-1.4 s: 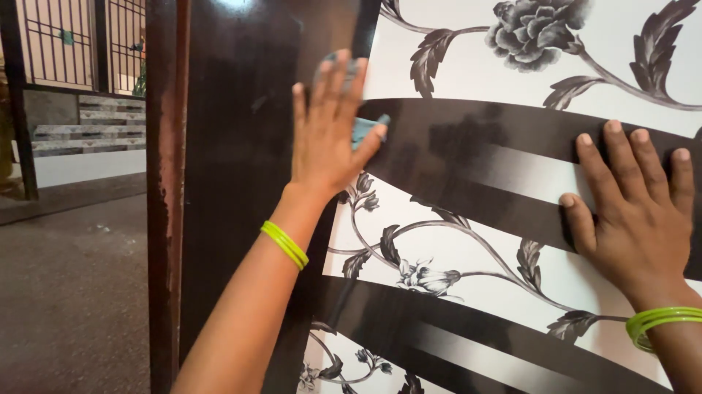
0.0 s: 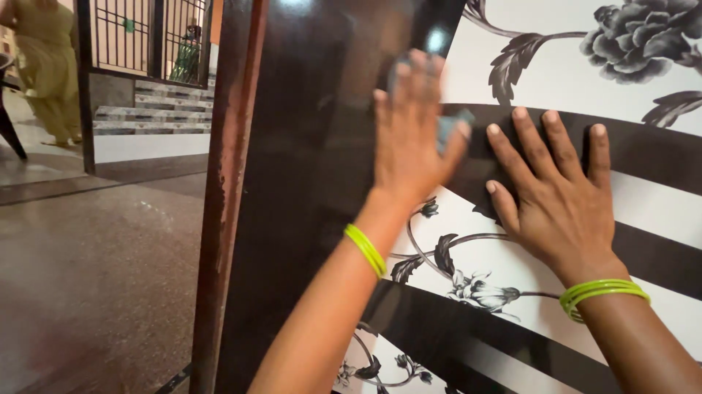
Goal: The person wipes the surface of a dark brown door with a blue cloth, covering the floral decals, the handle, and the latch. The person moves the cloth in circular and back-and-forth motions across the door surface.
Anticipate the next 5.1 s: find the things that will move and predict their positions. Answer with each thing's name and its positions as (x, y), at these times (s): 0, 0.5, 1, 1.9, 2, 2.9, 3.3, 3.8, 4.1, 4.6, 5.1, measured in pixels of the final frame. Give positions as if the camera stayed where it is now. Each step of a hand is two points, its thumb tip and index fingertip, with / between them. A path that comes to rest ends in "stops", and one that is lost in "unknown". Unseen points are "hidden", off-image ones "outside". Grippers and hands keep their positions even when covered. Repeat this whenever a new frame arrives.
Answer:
blue cloth: (428, 107) (428, 100) (409, 132) (492, 118) (480, 157) (408, 125) (461, 157) (498, 97) (427, 148) (481, 158) (471, 107)
left hand: (465, 124)/(435, 60) (465, 121)/(443, 54) (437, 156)/(426, 93) (513, 159)/(528, 90) (497, 204)/(519, 144) (432, 162)/(435, 94) (489, 193)/(501, 130) (511, 133)/(524, 63) (450, 183)/(461, 121) (500, 197)/(517, 138) (503, 139)/(501, 61)
right hand: (492, 184)/(494, 128) (495, 183)/(496, 129) (495, 181)/(495, 130) (516, 173)/(519, 131) (518, 171)/(517, 128) (521, 173)/(522, 131) (523, 169)/(524, 127) (523, 170)/(522, 131) (525, 171)/(522, 130) (527, 169)/(530, 126) (531, 173)/(532, 130)

